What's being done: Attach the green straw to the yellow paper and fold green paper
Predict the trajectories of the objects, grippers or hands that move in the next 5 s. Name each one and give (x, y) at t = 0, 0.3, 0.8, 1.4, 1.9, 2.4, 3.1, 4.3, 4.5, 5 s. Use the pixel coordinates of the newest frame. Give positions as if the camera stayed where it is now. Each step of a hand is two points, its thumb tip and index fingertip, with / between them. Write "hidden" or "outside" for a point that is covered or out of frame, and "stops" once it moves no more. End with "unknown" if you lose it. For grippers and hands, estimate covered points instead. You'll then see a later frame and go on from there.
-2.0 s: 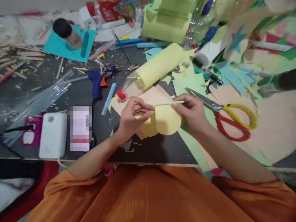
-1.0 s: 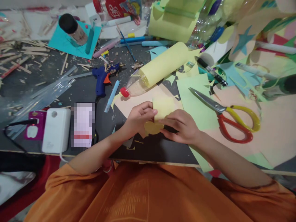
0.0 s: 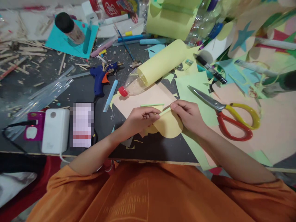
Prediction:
rounded yellow paper piece: (168, 123) (163, 122) (159, 122) (157, 119) (156, 116) (163, 118) (166, 128) (172, 122) (170, 118) (166, 115)
green straw: (166, 111) (165, 104) (160, 106) (161, 104) (161, 105) (162, 105) (160, 118) (162, 109) (162, 106) hidden
left hand: (161, 117)/(161, 116) (157, 107)/(155, 110) (146, 96)/(150, 102) (155, 105)/(157, 104) (150, 101)/(154, 101) (148, 97)/(146, 99) (145, 97)/(139, 118) (164, 116)/(156, 123) (161, 114)/(157, 116) (158, 110)/(150, 111)
right hand: (168, 105)/(172, 115) (178, 97)/(177, 112) (168, 107)/(167, 106) (171, 107)/(169, 107) (183, 96)/(179, 108) (169, 105)/(172, 107) (169, 113)/(171, 116) (183, 101)/(176, 112) (169, 108)/(169, 106) (167, 106)/(167, 105)

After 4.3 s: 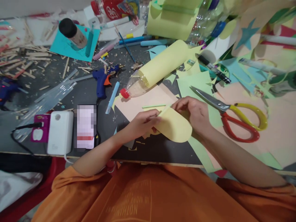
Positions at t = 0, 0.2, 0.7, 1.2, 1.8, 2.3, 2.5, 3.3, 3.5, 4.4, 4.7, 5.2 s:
rounded yellow paper piece: (174, 125) (172, 120) (168, 116) (164, 118) (166, 115) (153, 101) (132, 106) stops
green straw: (154, 107) (154, 107) (154, 107) (154, 107) (150, 104) (138, 94) (129, 96) stops
light green paper sheet: (193, 88) (193, 88) (193, 88) (193, 88) (193, 88) (195, 83) (196, 86) (164, 111) (165, 114) (168, 122) (158, 130) (159, 118)
left hand: (166, 118)/(158, 124) (163, 115)/(159, 117) (159, 111)/(152, 113) (156, 112)/(152, 115) (161, 125)/(169, 116) (148, 114)/(157, 102) (155, 115)/(162, 112) (141, 100)/(148, 93) (135, 105)/(144, 96) (150, 121)/(157, 121) (151, 118)/(155, 119) (133, 114)/(139, 102)
right hand: (186, 102)/(178, 114) (171, 110)/(171, 107) (169, 108)/(169, 106) (171, 108)/(166, 109) (185, 89)/(184, 82) (180, 102)/(180, 91) (184, 106)/(185, 97) (170, 129)/(166, 130) (173, 131)/(166, 132) (167, 132)/(159, 130) (172, 118)/(162, 115) (178, 109)/(169, 109)

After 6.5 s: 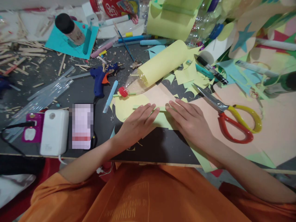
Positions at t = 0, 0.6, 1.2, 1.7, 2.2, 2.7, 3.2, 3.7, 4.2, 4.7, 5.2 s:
left hand: (150, 121)/(158, 109) (155, 134)/(155, 117) (154, 133)/(156, 117) (154, 132)/(156, 117) (153, 132)/(157, 117) (153, 131)/(157, 116) (151, 130)/(155, 115) (143, 128)/(146, 113) (152, 127)/(155, 116) (141, 127)/(146, 115) (143, 127)/(147, 115)
right hand: (173, 117)/(166, 109) (169, 127)/(164, 114) (170, 126)/(165, 114) (169, 127)/(164, 116) (171, 128)/(164, 122) (165, 118)/(156, 109) (185, 121)/(180, 111) (193, 121)/(189, 111) (156, 128)/(152, 115) (179, 126)/(182, 111) (189, 117)/(184, 114)

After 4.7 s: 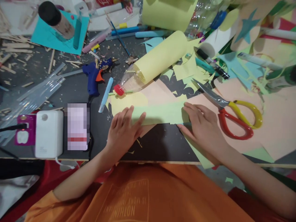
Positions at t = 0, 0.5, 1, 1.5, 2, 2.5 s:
left hand: (139, 126)/(144, 114) (141, 126)/(145, 114) (153, 126)/(154, 112) (148, 125)/(147, 110) (152, 120)/(157, 106) (138, 121)/(138, 106)
right hand: (178, 124)/(181, 108) (188, 115)/(183, 111) (162, 120)/(156, 115) (176, 121)/(171, 113) (166, 115)/(158, 107) (190, 118)/(182, 109)

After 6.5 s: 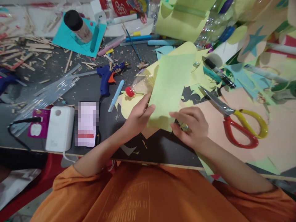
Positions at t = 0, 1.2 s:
light green paper sheet: (170, 88) (160, 75)
right hand: (173, 122)/(169, 114) (177, 104)/(173, 99)

